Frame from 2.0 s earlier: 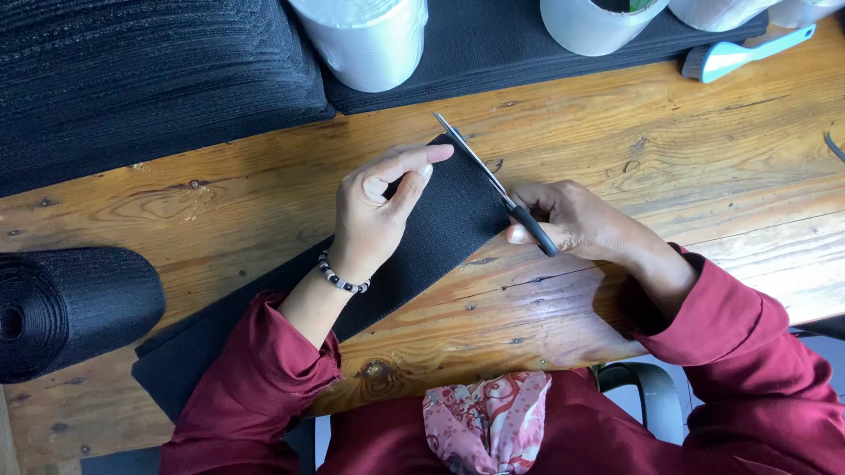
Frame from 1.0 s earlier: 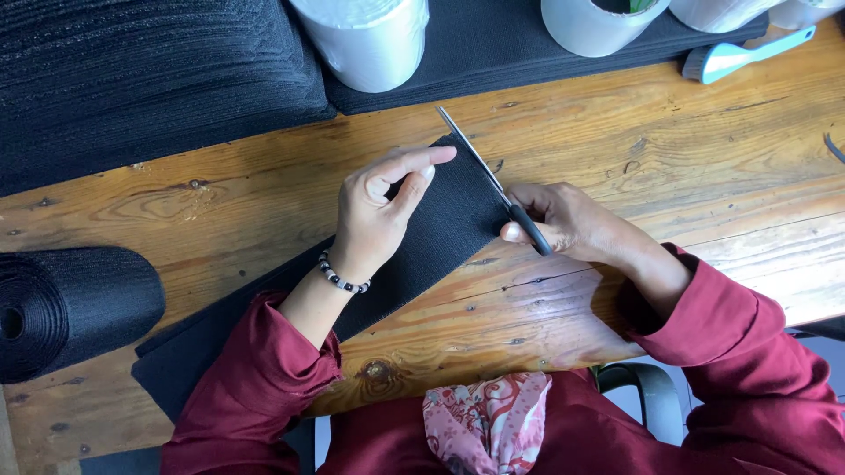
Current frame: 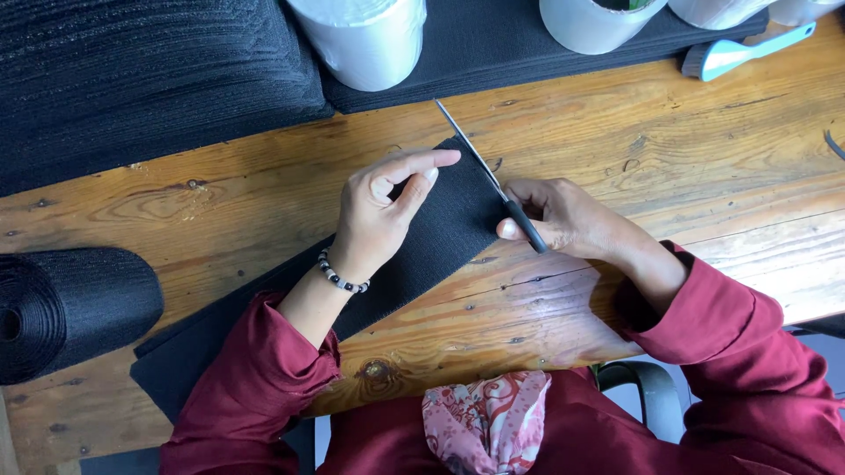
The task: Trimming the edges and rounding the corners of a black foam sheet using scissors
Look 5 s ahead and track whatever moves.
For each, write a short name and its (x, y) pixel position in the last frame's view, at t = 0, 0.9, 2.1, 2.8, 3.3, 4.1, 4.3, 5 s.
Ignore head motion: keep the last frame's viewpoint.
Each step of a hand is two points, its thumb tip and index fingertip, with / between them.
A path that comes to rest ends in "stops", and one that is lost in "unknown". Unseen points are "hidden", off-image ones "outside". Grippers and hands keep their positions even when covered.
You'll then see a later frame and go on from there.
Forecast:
right hand: (498, 231)/(519, 229) (497, 227)/(518, 225) (495, 222)/(517, 222) (493, 219)/(515, 219) (489, 217)/(510, 218) stops

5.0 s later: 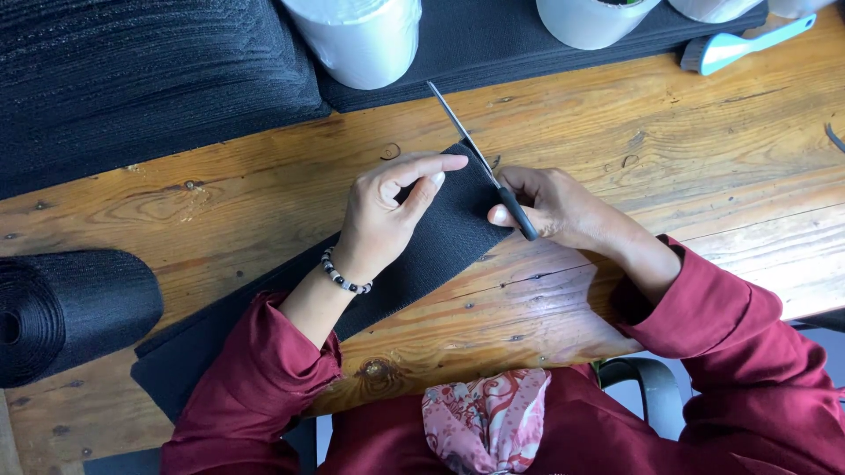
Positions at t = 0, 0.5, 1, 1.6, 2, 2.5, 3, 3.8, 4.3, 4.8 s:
black-handled scissors: (490, 174) (497, 174) (507, 192) (505, 191) (508, 192) (506, 191) (504, 189) stops
left hand: (438, 171)/(465, 160) (432, 168)/(456, 156) stops
right hand: (486, 212)/(511, 215) (492, 219)/(517, 216) (507, 233)/(530, 224) (504, 232)/(525, 225) (508, 234)/(525, 224) (503, 230)/(524, 227) (504, 230)/(529, 226) (502, 232)/(526, 227) stops

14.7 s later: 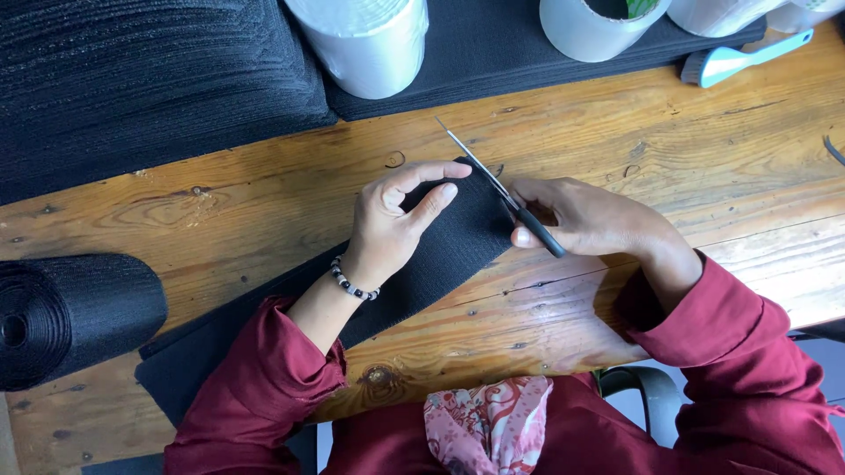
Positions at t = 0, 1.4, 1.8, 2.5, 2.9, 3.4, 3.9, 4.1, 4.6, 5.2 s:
black-handled scissors: (508, 199) (498, 194) (496, 192) (493, 191) (493, 190) (491, 188) (489, 186) (489, 186) (524, 161) (531, 185)
right hand: (506, 236)/(524, 226) (497, 231)/(519, 225) (494, 230)/(515, 226) (488, 231)/(512, 222) (487, 232)/(511, 222) (488, 230)/(512, 221) (487, 228)/(512, 220) (487, 225)/(514, 221) (491, 210)/(501, 195) (498, 211)/(510, 195)

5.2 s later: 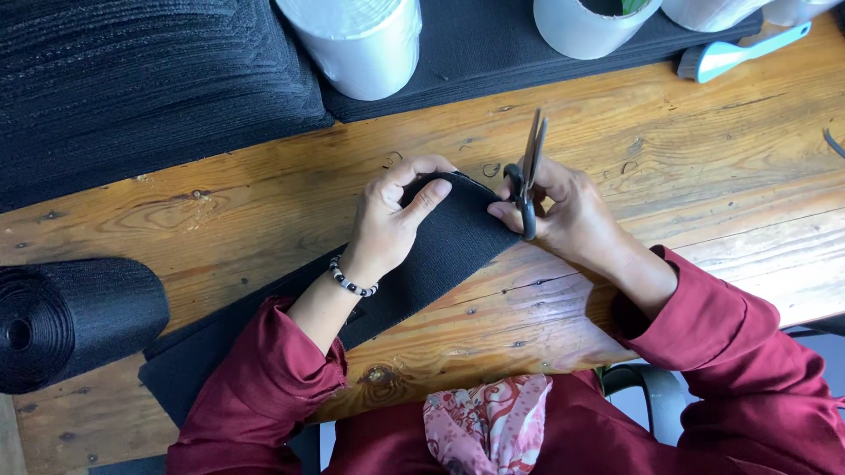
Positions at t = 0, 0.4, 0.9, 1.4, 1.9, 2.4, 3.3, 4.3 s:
black-handled scissors: (527, 182) (525, 186) (502, 191) (507, 200) (506, 199) (508, 181) (492, 182) (492, 186)
left hand: (447, 180)/(452, 167) (452, 183)/(452, 171) (452, 182)/(448, 168) (451, 182)/(449, 167) (457, 180)/(449, 150) (447, 171)/(449, 171) (437, 169)/(437, 171) (432, 170)/(435, 165)
right hand: (494, 209)/(506, 193) (493, 209)/(504, 195) (495, 234)/(516, 213) (505, 244)/(530, 222) (505, 240)/(528, 222) (501, 230)/(523, 226) (487, 224)/(507, 219) (489, 223)/(518, 218)

